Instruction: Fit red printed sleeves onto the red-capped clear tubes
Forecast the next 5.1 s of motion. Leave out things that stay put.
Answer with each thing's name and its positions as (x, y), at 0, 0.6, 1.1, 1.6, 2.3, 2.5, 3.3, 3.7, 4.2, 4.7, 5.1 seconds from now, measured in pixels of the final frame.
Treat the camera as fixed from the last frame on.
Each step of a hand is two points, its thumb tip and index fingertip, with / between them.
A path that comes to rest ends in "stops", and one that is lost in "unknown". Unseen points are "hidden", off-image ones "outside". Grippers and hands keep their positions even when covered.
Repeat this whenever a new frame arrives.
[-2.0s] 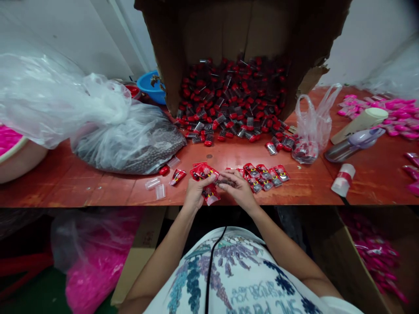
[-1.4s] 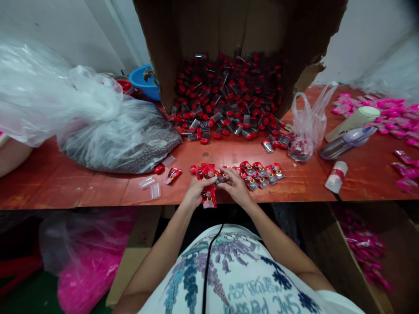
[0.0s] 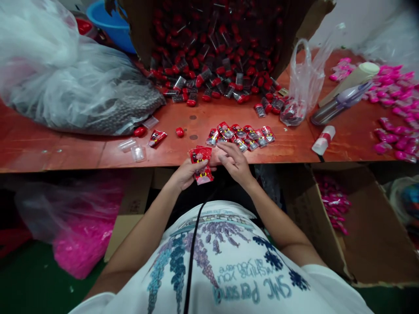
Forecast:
stack of red printed sleeves: (201, 161) (203, 178) (230, 129) (285, 155) (220, 141) (212, 145) (204, 148) (196, 140) (196, 140) (191, 139) (188, 138)
bunch of sleeved tubes: (242, 137) (242, 137) (242, 133) (291, 163) hidden hidden hidden hidden hidden hidden hidden
red-capped clear tube: hidden hidden hidden hidden hidden hidden hidden hidden (220, 121) (213, 134) (210, 137)
red-capped clear tube: hidden hidden hidden hidden hidden hidden hidden hidden (223, 117) (219, 126) (219, 126)
red-capped clear tube: hidden hidden hidden hidden hidden hidden hidden hidden (234, 106) (231, 115) (231, 115)
left hand: (209, 163)/(211, 159) (212, 180)/(213, 177) (235, 129)/(237, 123) (288, 157)/(293, 150) (231, 140)/(230, 138) (222, 144)/(224, 143) (215, 145)/(211, 145) (202, 140)/(200, 135) (204, 139)/(202, 135) (198, 134)/(195, 133) (196, 133)/(192, 131)
right hand: (221, 158)/(217, 146) (231, 166)/(226, 160) (245, 145)/(249, 126) (290, 173)/(298, 157) (276, 163)/(273, 158) (250, 156)/(248, 151) (217, 149)/(214, 155) (256, 103)/(264, 93) (218, 123)/(222, 110) (217, 138)/(215, 131) (216, 137)/(212, 137)

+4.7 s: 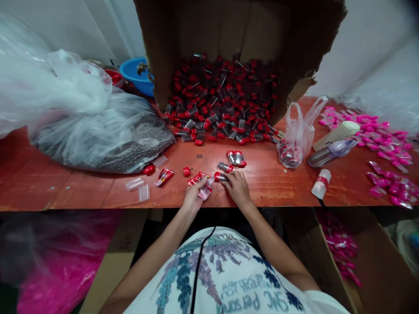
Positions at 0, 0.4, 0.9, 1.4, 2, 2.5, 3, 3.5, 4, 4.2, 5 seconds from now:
stack of red printed sleeves: (200, 183) (197, 183) (198, 181) (198, 180) (198, 181) (205, 179) (207, 180) (208, 179) (213, 184) (210, 188) (200, 187)
red-capped clear tube: (221, 177) (217, 184) (221, 189) (221, 188) (219, 190) (227, 191) (228, 190) (230, 189) (233, 190) (246, 180) (259, 181)
left hand: (207, 179)/(204, 177) (205, 177)/(201, 176) (207, 177)/(202, 175) (209, 177)/(203, 175) (211, 178)/(206, 177) (221, 184)/(216, 181) (223, 186)/(218, 181) (224, 187)/(220, 183) (225, 189)/(222, 184) (219, 189)/(215, 179) (208, 182)/(204, 179)
right hand: (224, 181)/(222, 174) (224, 185)/(220, 183) (226, 188)/(224, 183) (227, 187)/(225, 182) (223, 191)/(221, 186) (225, 191)/(222, 184) (227, 188)/(225, 183) (227, 186)/(224, 183) (224, 194)/(223, 180) (243, 185)/(243, 175) (221, 175)/(217, 171)

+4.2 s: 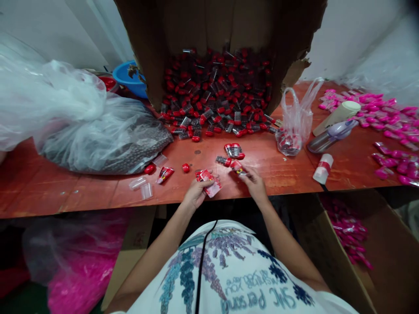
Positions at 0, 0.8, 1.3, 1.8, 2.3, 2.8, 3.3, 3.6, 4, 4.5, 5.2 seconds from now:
stack of red printed sleeves: (208, 181) (199, 181) (196, 178) (196, 176) (195, 170) (198, 171) (207, 176) (210, 179) (210, 176) (205, 173) (205, 177)
red-capped clear tube: (238, 168) (250, 166) stops
red-capped clear tube: (223, 160) (223, 160) (220, 167) (220, 175) (216, 177) (219, 176) (219, 177) (218, 175) (247, 169) stops
left hand: (217, 181)/(213, 172) (206, 175)/(202, 173) (200, 169)/(198, 169) (203, 168)/(199, 168) (210, 173)/(202, 163) (214, 175)/(204, 162) (220, 179)/(217, 174) (223, 179)/(220, 176) (216, 175)/(213, 166) (212, 171)/(210, 168) (211, 171)/(208, 171)
right hand: (241, 176)/(240, 166) (218, 168)/(214, 164) (218, 173)/(215, 166) (220, 183)/(217, 168) (220, 185)/(215, 173) (220, 182)/(219, 173) (219, 184)/(220, 169) (224, 182)/(221, 173) (232, 179)/(232, 172) (217, 174)/(216, 171) (217, 168)/(213, 163)

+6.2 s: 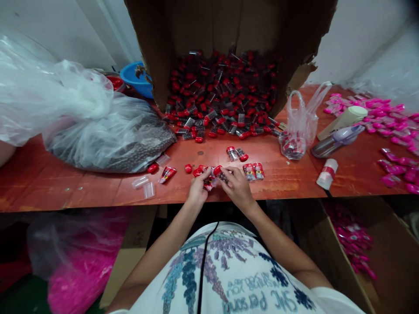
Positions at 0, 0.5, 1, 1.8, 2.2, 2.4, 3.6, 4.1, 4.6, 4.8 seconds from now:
stack of red printed sleeves: (204, 175) (203, 173) (203, 170) (209, 170) (210, 172) (208, 174) (203, 172) (212, 172) (219, 176) (218, 178)
red-capped clear tube: (221, 174) (223, 174) (222, 176) (228, 177) (227, 175) (228, 174) (227, 183) (229, 182) (232, 180) (248, 170)
left hand: (212, 169)/(209, 169) (214, 169)/(210, 169) (214, 168)/(209, 167) (225, 179)/(220, 172) (223, 177)/(218, 171) (216, 170)/(215, 169) (215, 171)/(212, 171) (227, 180)/(221, 168) (233, 183)/(229, 175) (226, 177)/(225, 172)
right hand: (223, 180)/(219, 168) (223, 180)/(222, 167) (222, 183)/(221, 169) (222, 185)/(225, 169) (225, 183)/(227, 171) (227, 182)/(228, 173) (227, 188)/(227, 180) (230, 192)/(234, 172) (230, 190)/(230, 177) (252, 177)/(254, 168)

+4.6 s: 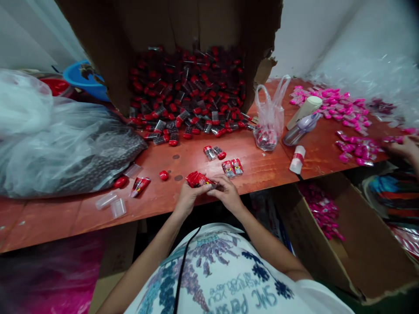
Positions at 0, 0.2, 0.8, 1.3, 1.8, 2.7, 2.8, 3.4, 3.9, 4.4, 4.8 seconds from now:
stack of red printed sleeves: (195, 180) (195, 182) (188, 180) (174, 182) (175, 183) (172, 177) (173, 177) (176, 177) (183, 178) (190, 182) (186, 178)
red-capped clear tube: (209, 182) (226, 168) (246, 163) stops
red-capped clear tube: (209, 153) (209, 153) (209, 153) (206, 153) (200, 174) (198, 178) (198, 179) (199, 179) (201, 181) (238, 163) (239, 163)
left hand: (210, 185)/(206, 177) (203, 179)/(202, 174) (201, 178)/(196, 177) (181, 174)/(176, 176) (178, 175)/(174, 176) (189, 177)/(184, 174) (192, 178)/(185, 172) (195, 181)/(190, 175) (202, 183)/(199, 179) (199, 180)/(195, 176) (196, 176)/(191, 174)
right hand: (208, 192)/(207, 179) (229, 175)/(231, 166) (205, 181)/(200, 174) (201, 159)/(201, 153) (200, 180)/(199, 168) (200, 185)/(200, 175) (200, 186)/(199, 176) (202, 184)/(205, 177) (202, 188)/(200, 175) (231, 169)/(233, 162) (201, 176)/(193, 170)

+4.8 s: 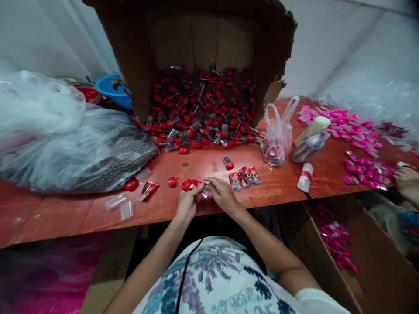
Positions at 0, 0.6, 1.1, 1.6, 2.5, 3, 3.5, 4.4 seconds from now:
stack of red printed sleeves: (195, 187) (187, 190) (183, 188) (181, 188) (182, 186) (184, 185) stops
red-capped clear tube: (228, 163) (209, 182) (208, 184) (206, 188) (207, 191) stops
left hand: (205, 185)/(200, 183) (188, 182)/(187, 183) (187, 180)/(184, 182) (193, 182)/(189, 183) (201, 189)/(192, 177) (203, 188)/(198, 184) (204, 191)/(197, 176) (207, 192)/(198, 178)
right hand: (209, 186)/(202, 179) (208, 188)/(204, 179) (205, 188)/(204, 184) (202, 193)/(204, 184) (205, 195)/(204, 188) (207, 194)/(206, 184) (206, 196)/(210, 190) (207, 198)/(206, 191)

